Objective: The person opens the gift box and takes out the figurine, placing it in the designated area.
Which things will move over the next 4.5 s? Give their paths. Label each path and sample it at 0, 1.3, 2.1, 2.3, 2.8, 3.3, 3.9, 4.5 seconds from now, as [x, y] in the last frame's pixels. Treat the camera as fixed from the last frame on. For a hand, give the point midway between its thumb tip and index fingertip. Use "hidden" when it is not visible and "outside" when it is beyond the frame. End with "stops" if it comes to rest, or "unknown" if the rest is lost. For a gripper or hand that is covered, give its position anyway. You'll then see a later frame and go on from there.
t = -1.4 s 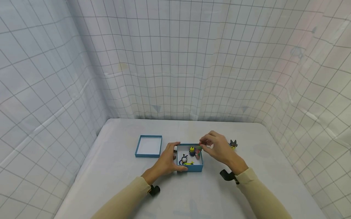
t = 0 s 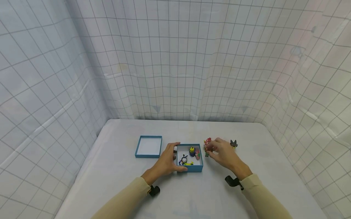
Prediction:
right hand: [201, 151] [202, 154] [202, 152] [202, 152] [201, 151] [201, 150] [197, 149] [191, 148]

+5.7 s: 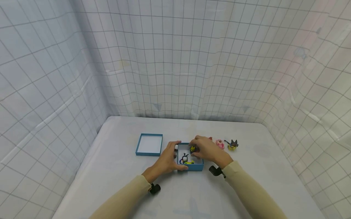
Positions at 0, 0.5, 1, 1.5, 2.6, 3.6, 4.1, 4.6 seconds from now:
dark gray and yellow figurine: [193, 150] [192, 150] [191, 151] [191, 151] [191, 151] [194, 151] [197, 150] [201, 149]
right hand: [185, 151] [183, 151] [183, 151] [183, 150] [184, 152] [187, 150] [191, 149] [196, 148]

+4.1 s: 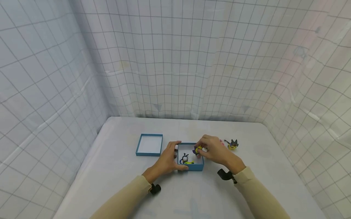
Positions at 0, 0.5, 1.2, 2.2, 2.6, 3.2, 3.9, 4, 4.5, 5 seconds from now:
dark gray and yellow figurine: [197, 150] [200, 149] [209, 144] [222, 147] [223, 151] [222, 154] stops
right hand: [191, 149] [195, 147] [204, 142] [218, 145] [217, 150] [215, 154] stops

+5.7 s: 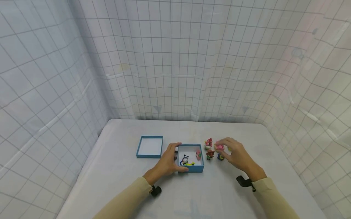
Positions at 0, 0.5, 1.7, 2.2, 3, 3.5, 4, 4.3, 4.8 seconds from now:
right hand: [211, 148] [202, 148] [180, 155] [178, 159] [177, 161] [178, 158] [178, 158] [179, 157] [181, 156]

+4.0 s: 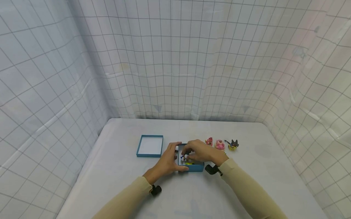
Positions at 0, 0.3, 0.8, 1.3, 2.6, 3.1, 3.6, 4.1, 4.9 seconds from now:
silver ball figurine with black magnet arms: [186, 157] [187, 156] [189, 155] [191, 154] [198, 153] [203, 152] [207, 150] [212, 149] [222, 148]
right hand: [179, 157] [179, 157] [182, 155] [183, 155] [192, 153] [196, 152] [200, 150] [206, 148] [215, 147]

